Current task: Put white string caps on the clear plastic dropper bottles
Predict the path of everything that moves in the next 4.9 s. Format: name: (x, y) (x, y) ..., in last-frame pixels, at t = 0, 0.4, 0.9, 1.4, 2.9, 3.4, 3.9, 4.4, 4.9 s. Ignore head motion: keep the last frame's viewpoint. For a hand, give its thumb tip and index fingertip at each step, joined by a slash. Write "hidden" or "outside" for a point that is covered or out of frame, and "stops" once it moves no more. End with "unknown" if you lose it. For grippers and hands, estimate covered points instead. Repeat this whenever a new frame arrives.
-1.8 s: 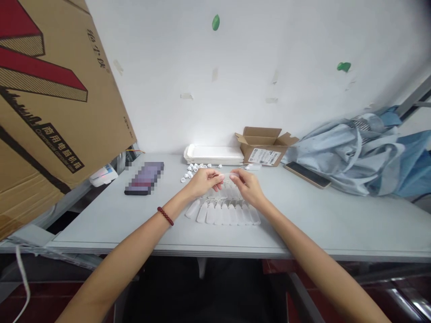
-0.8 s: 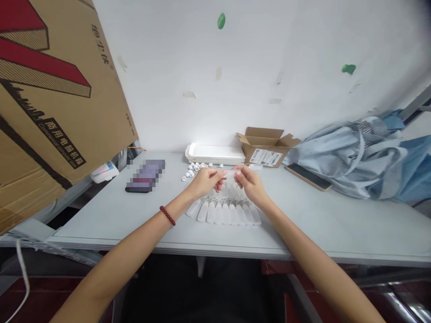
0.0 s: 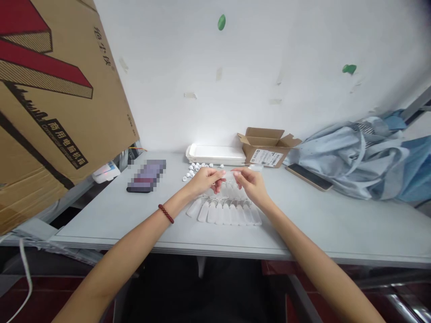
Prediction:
clear plastic dropper bottle: (230, 175) (231, 176) (251, 170) (253, 170) stops
white string cap: (224, 175) (224, 176) (245, 170) (246, 170) (248, 169) hidden hidden hidden hidden
clear plastic dropper bottle: hidden hidden (253, 192) (253, 192) (256, 192) (252, 180) (230, 177) (227, 181) (227, 179)
white string cap: hidden hidden (185, 178) (185, 178) (198, 165) (205, 165) (221, 173) (222, 169) (221, 173)
left hand: (228, 172)/(220, 185) (228, 175)/(223, 183) (185, 174)/(187, 173) (188, 180)/(187, 180) (204, 164)/(198, 171) (210, 163)/(203, 172) (227, 173)/(222, 176) (224, 176)/(224, 176) (224, 178)/(223, 177)
right hand: (235, 173)/(231, 174) (237, 169)/(235, 174) (255, 171)/(252, 168) (259, 173)/(255, 168) (254, 193)/(266, 197) (249, 178)/(257, 186) (230, 180)/(228, 186) (229, 188)/(229, 193) (231, 183)/(231, 184)

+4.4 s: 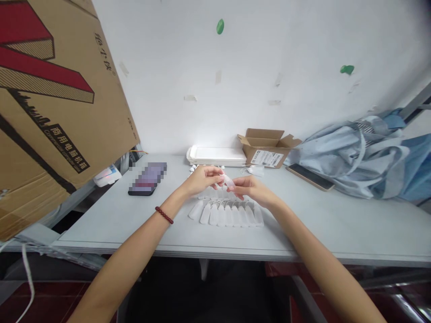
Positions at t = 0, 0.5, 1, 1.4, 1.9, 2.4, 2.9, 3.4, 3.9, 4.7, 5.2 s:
white string cap: (223, 170) (222, 175) (223, 176) (224, 180) stops
left hand: (226, 178)/(226, 177) (226, 179)/(225, 178) (227, 179)/(227, 177) (228, 180)/(225, 188) (228, 179)/(225, 186) (230, 181)/(226, 188) (228, 183)/(223, 187) (226, 174)/(222, 186) (229, 180)/(225, 181) (228, 178)/(224, 181) (227, 174)/(225, 184)
right hand: (231, 189)/(231, 195) (233, 185)/(232, 185) (237, 175)/(234, 177) (237, 175)/(237, 178) (237, 174)/(237, 179) (240, 169)/(237, 178) (234, 176)/(237, 184) (232, 179)/(230, 174) stops

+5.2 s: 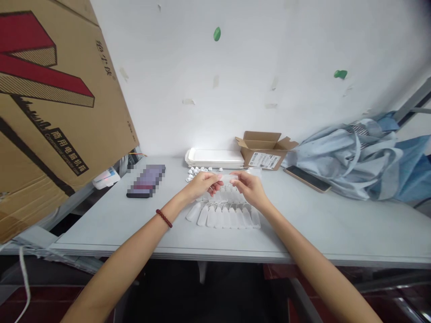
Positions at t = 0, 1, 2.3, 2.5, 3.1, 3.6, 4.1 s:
clear plastic dropper bottle: (228, 180) (230, 176) (256, 176) stops
white string cap: (222, 181) (221, 177) (249, 175) (249, 175) (248, 176) hidden hidden
clear plastic dropper bottle: hidden hidden (246, 195) (246, 195) (247, 193) (238, 179) (226, 181)
white string cap: hidden hidden (193, 179) (193, 179) (194, 172) (220, 177) (220, 171)
left hand: (224, 176)/(222, 186) (220, 178)/(216, 187) (194, 182)/(193, 183) (192, 183)/(193, 183) (195, 175)/(194, 175) (222, 178)/(221, 180) (222, 172)/(223, 172)
right hand: (231, 180)/(229, 177) (236, 174)/(240, 183) (260, 177)/(260, 177) (260, 177)/(260, 176) (248, 194)/(253, 197) (234, 175)/(236, 178) (229, 180)/(223, 186)

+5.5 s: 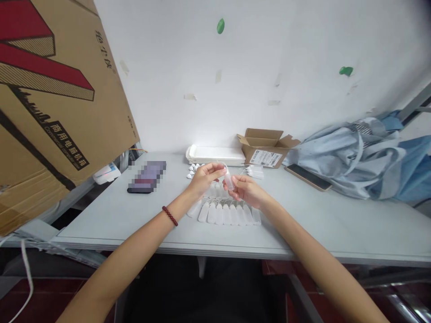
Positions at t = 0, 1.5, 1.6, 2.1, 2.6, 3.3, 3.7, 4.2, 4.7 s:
clear plastic dropper bottle: (229, 180) (235, 188) (236, 187) (238, 182) (229, 170) (225, 193) (227, 193) (225, 199) (225, 192)
white string cap: (225, 169) (224, 185) (226, 185) (229, 178) (225, 169) (214, 185) (214, 184) (213, 189) (213, 183)
left hand: (227, 171)/(225, 170) (228, 179)/(227, 184) (227, 180)/(226, 185) (231, 176)/(227, 187) (230, 168)/(226, 179) (213, 186)/(215, 190) (213, 182)/(211, 197) (215, 186)/(208, 201) (213, 181)/(219, 184)
right hand: (232, 177)/(226, 186) (228, 178)/(225, 182) (231, 173)/(227, 180) (237, 167)/(231, 178) (226, 160)/(229, 174) (229, 184)/(222, 179) (230, 187)/(222, 179) (230, 189)/(221, 179) (230, 186)/(223, 174)

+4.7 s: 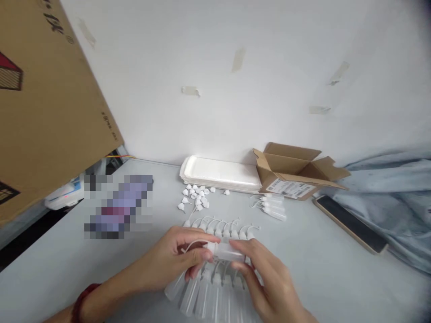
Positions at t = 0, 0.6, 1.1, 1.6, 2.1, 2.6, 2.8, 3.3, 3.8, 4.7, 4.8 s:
clear plastic dropper bottle: (230, 252) (226, 223) (223, 237) (224, 241) (223, 240) (225, 238) (225, 238) (225, 239) (225, 240) (225, 246) (224, 246)
white string cap: (212, 249) (213, 220) (210, 236) (211, 239) (209, 239) (211, 237) (212, 235) (211, 237) (212, 239) (212, 246) (211, 245)
left hand: (213, 251)/(222, 246) (217, 224)/(206, 240) (212, 235)/(202, 253) (212, 243)/(208, 251) (210, 238)/(205, 255) (211, 238)/(212, 244) (212, 235)/(208, 250) (213, 244)/(212, 250) (213, 243)/(212, 253) (214, 248)/(209, 266) (213, 249)/(208, 266)
right hand: (241, 264)/(230, 244) (234, 233)/(227, 221) (235, 243)/(225, 232) (236, 249)/(226, 236) (230, 244)/(223, 232) (231, 243)/(225, 231) (231, 242)/(225, 230) (235, 243)/(226, 241) (233, 242)/(225, 237) (235, 247)/(233, 255) (235, 247)/(235, 258)

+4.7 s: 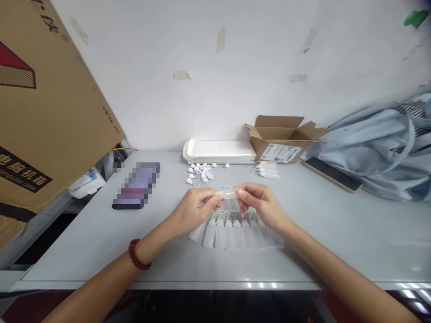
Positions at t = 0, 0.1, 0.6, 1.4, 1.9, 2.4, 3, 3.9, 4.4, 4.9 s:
clear plastic dropper bottle: (230, 194) (229, 194) (230, 194) (232, 193) (275, 179) (275, 181) hidden hidden (276, 183) (276, 183)
white string cap: (220, 196) (219, 196) (220, 195) (223, 195) (265, 179) (266, 180) hidden hidden (268, 182) (268, 182)
clear plastic dropper bottle: hidden hidden hidden hidden (253, 200) (253, 200) (255, 198) (250, 186) (232, 195) (232, 197)
white string cap: (189, 180) (189, 180) (189, 180) (189, 180) (189, 180) (189, 183) (190, 181) (211, 184) (223, 187) (224, 192)
left hand: (221, 195)/(220, 211) (221, 196)/(219, 211) (222, 199)/(218, 210) (220, 201)/(224, 197) (189, 180)/(196, 179) (189, 183)/(195, 182) (190, 183)/(192, 183) (212, 183)/(215, 181) (221, 189)/(224, 184) (220, 191)/(224, 189)
right hand: (238, 190)/(237, 200) (238, 191)/(239, 202) (236, 190)/(244, 205) (238, 187)/(246, 203) (275, 177)/(279, 181) (277, 180)/(282, 182) (257, 196)/(265, 202) (248, 185)/(251, 190) (233, 201)/(237, 198) (231, 202)/(234, 198)

